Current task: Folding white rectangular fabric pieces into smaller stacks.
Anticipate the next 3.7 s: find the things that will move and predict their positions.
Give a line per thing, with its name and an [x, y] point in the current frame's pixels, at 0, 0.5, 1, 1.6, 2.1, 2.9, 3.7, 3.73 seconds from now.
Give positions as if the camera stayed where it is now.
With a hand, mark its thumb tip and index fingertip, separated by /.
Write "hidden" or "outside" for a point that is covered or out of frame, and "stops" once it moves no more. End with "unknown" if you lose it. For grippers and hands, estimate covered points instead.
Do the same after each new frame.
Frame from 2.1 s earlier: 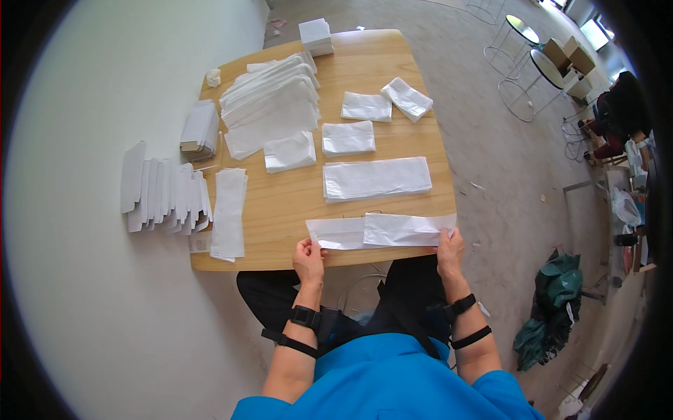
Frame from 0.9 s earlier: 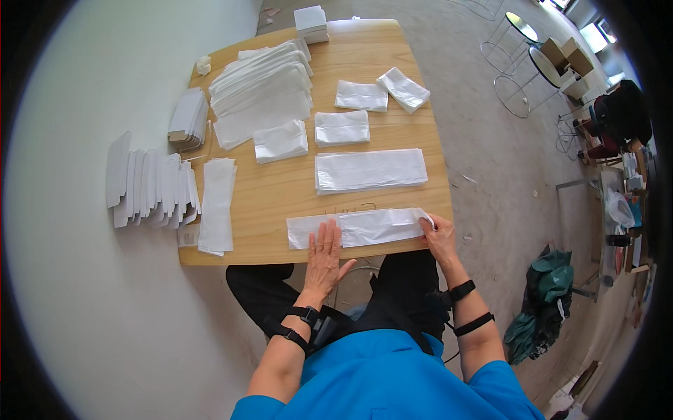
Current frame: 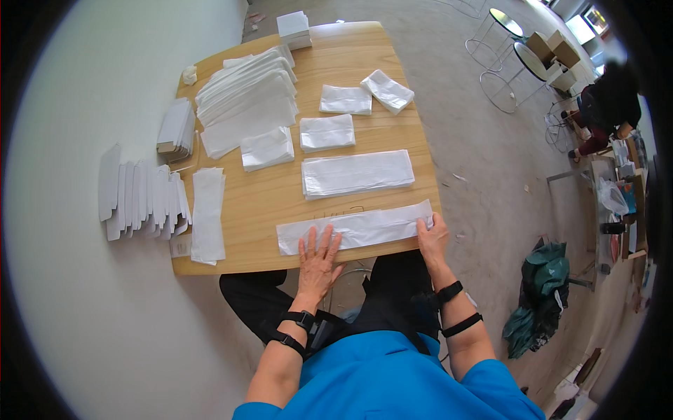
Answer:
right hand: [420, 220]/[423, 216] [430, 214]/[429, 208] [348, 248]/[345, 232] [343, 249]/[341, 230] unknown

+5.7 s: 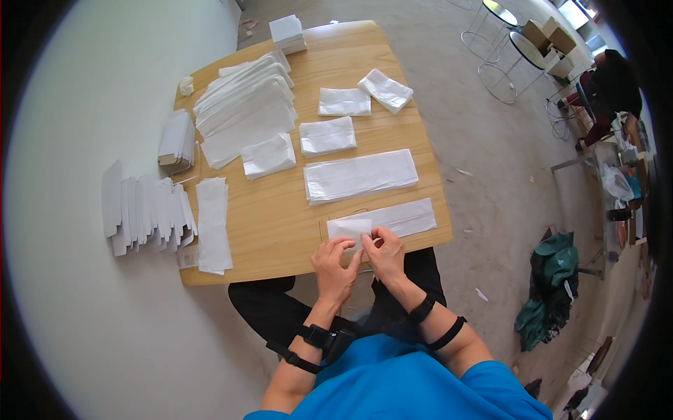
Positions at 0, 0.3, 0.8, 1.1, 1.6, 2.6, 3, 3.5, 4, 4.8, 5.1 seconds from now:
long white fabric strip: [379, 224] [381, 222] [382, 223] [381, 224] [381, 222] [384, 222] [385, 222] [380, 222] [379, 222] [381, 222] [360, 227]
left hand: [358, 252]/[352, 244] [366, 252]/[365, 228] [368, 255]/[371, 230] unknown
right hand: [363, 235]/[367, 238] [377, 226]/[386, 225] [378, 224]/[389, 225] [376, 224]/[388, 223] [381, 218]/[383, 215] [378, 212]/[379, 208] [378, 211]/[380, 208] [398, 227]/[394, 221] [416, 208]/[413, 206] [346, 247]/[351, 247] [336, 262]/[337, 254]

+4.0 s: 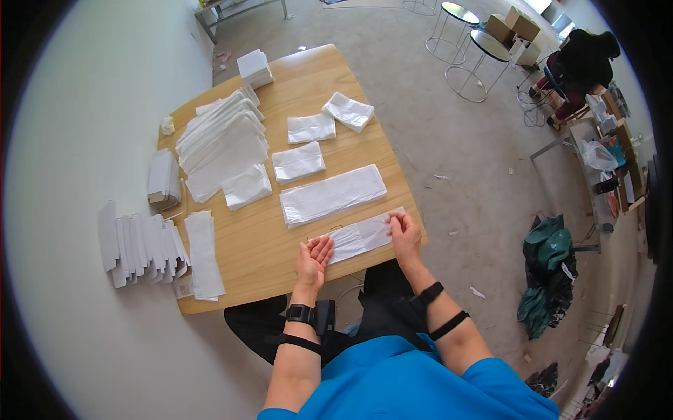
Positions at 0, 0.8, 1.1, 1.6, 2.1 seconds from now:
long white fabric strip: [357, 236] [357, 236] [339, 243] [339, 245] [355, 237]
left hand: [298, 241]/[319, 238] [316, 254]/[308, 251] [282, 262]/[272, 258] [280, 264]/[266, 258] [343, 255]/[327, 237]
right hand: [390, 218]/[388, 216] [326, 263]/[331, 262] [319, 278]/[319, 270] [344, 260]/[338, 249] [370, 258]/[367, 251]

